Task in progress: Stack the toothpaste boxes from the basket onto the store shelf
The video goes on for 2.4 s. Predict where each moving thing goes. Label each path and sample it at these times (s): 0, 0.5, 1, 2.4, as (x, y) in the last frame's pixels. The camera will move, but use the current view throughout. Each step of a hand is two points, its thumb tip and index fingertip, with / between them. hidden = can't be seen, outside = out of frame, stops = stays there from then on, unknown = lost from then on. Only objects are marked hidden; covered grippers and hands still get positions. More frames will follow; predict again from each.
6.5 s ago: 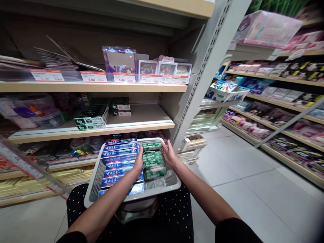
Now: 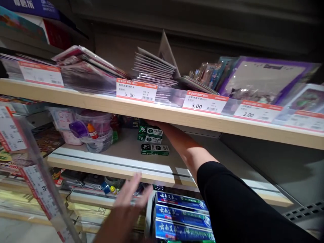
bunch of green toothpaste boxes: hidden (153, 141) (253, 241) outside
left hand: (158, 236)/(153, 188) (153, 160)/(148, 135) outside/(245, 224) unknown

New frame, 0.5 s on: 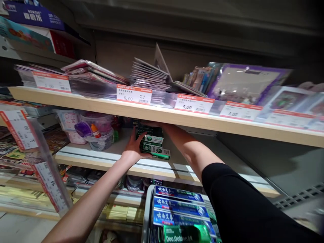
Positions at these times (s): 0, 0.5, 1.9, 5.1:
bunch of green toothpaste boxes: (151, 140) (232, 221) outside outside
left hand: (151, 157)/(146, 134) outside/(225, 206) outside outside

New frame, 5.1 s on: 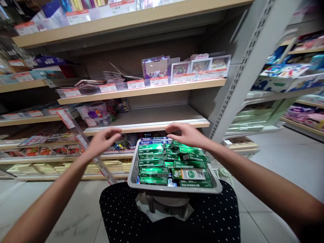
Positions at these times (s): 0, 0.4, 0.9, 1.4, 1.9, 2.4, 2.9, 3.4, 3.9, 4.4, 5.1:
green toothpaste box: (151, 146) (150, 148) (151, 148) (151, 149) (149, 145) (132, 125) (130, 123) (131, 123) stops
green toothpaste box: hidden hidden hidden hidden hidden hidden hidden (148, 147) (148, 147) (150, 154) (150, 154)
left hand: (126, 140)/(126, 136) (136, 150)/(140, 146) (139, 150)/(141, 146) (142, 151)/(143, 149) (140, 147)/(139, 143) (124, 127)/(123, 123) (123, 124)/(122, 121) (123, 122)/(120, 118) (135, 150)/(137, 146) (140, 156)/(141, 152) (140, 152)/(142, 149)
right hand: (168, 138)/(164, 133) (161, 147)/(156, 144) (161, 150)/(161, 148) (160, 151)/(162, 148) (158, 146)/(157, 141) (139, 126)/(141, 122) (137, 123)/(138, 121) (137, 122)/(140, 119) (153, 147)/(151, 142) (160, 156)/(159, 151) (158, 151)/(160, 152)

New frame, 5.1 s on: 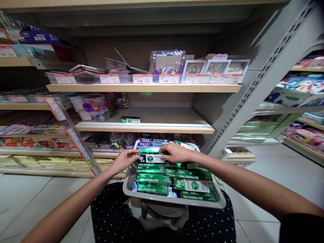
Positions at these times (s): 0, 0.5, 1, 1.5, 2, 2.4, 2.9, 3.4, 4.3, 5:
green toothpaste box: (151, 159) (143, 142) (132, 127) (130, 122) (131, 120) stops
green toothpaste box: hidden (151, 151) (151, 151) (151, 151) (151, 151) (151, 151) (149, 150) (150, 147) (150, 146) (130, 122)
left hand: (140, 156)/(141, 152) (132, 143)/(130, 138) (122, 126)/(119, 124) (123, 123)/(120, 119) (124, 120)/(121, 119) (120, 120)/(117, 115) (138, 155)/(143, 148) (141, 150)/(142, 142) (140, 146)/(139, 143) (122, 123)/(121, 120)
right hand: (161, 157)/(163, 158) (152, 140)/(151, 136) (140, 127)/(145, 124) (137, 123)/(140, 121) (138, 121)/(140, 119) (142, 119)/(144, 115) (161, 154)/(156, 150) (160, 149)/(160, 146) (158, 147)/(161, 146) (140, 124)/(142, 121)

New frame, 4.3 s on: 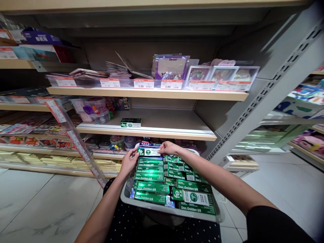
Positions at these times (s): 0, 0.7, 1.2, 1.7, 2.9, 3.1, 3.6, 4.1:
green toothpaste box: (149, 152) (130, 127) (131, 126) (130, 124) stops
green toothpaste box: hidden hidden hidden hidden (190, 158) (191, 158) (185, 157) (181, 153)
left hand: (139, 153)/(138, 149) (121, 128)/(121, 125) (122, 125)/(121, 122) (122, 123)/(121, 121) (174, 166)/(176, 156) (178, 163)/(178, 156) (174, 153)/(173, 151) (170, 148)/(169, 148)
right hand: (157, 154)/(160, 153) (139, 129)/(142, 126) (139, 126)/(141, 124) (138, 125)/(140, 124) (207, 167)/(204, 163) (205, 167)/(201, 162) (194, 159)/(194, 154) (191, 155)/(192, 151)

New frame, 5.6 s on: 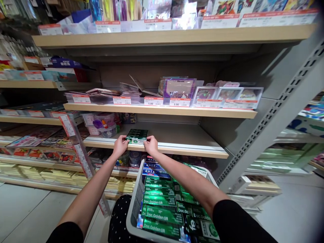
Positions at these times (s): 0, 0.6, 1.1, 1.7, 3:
left hand: (129, 140)/(127, 137) (130, 138)/(127, 136) (131, 139)/(125, 133) (167, 171)/(165, 168) (173, 179)/(171, 176)
right hand: (145, 141)/(146, 139) (145, 139)/(146, 137) (159, 143)/(161, 139) (195, 171)/(195, 168) (196, 182)/(196, 175)

